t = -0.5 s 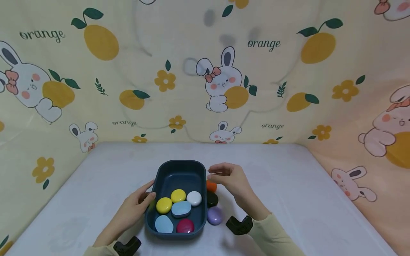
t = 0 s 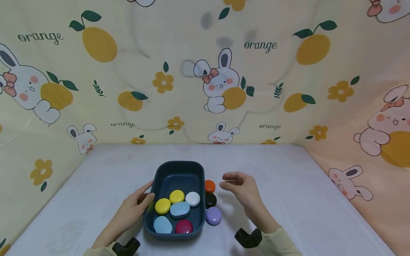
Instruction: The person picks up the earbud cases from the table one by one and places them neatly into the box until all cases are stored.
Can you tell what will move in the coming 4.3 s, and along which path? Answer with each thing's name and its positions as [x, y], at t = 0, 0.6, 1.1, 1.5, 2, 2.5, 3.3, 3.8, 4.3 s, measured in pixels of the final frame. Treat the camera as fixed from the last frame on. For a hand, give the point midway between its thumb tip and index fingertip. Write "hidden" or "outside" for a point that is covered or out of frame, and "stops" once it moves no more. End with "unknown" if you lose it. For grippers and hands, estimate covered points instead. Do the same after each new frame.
right hand: [224, 179] [228, 190] [221, 200] [220, 206] [218, 210] [218, 212] [217, 216] [217, 216] [222, 214]

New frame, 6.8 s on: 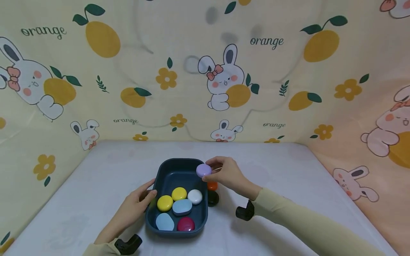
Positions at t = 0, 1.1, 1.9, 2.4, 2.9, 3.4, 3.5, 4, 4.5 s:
purple round earbud case: [204, 171] [192, 181] [190, 177] stops
right hand: [208, 171] [198, 172] [219, 170] [222, 171] [222, 172] [218, 176] [218, 178] [214, 181] [214, 182]

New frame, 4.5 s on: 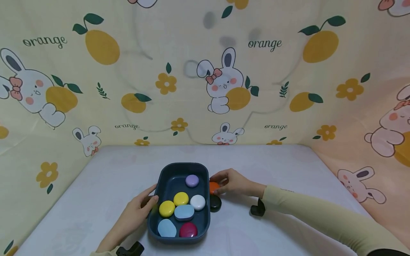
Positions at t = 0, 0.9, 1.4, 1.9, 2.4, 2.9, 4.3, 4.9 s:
orange round earbud case: [214, 188] [215, 186] [220, 184] [224, 178] [216, 168] [200, 174] [191, 190] [191, 190]
right hand: [216, 186] [218, 185] [223, 183] [228, 177] [219, 167] [203, 174] [197, 174] [221, 169]

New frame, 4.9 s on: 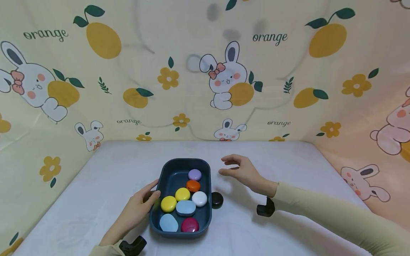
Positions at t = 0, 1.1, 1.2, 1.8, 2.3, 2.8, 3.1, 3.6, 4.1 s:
black round earbud case: [217, 200] [217, 200] [217, 200] [217, 200] [217, 200] [218, 196] [219, 192] [222, 173] [200, 169]
right hand: [224, 166] [223, 188] [223, 188] [221, 193] [219, 198] [221, 197] [223, 193] [225, 174] [204, 169]

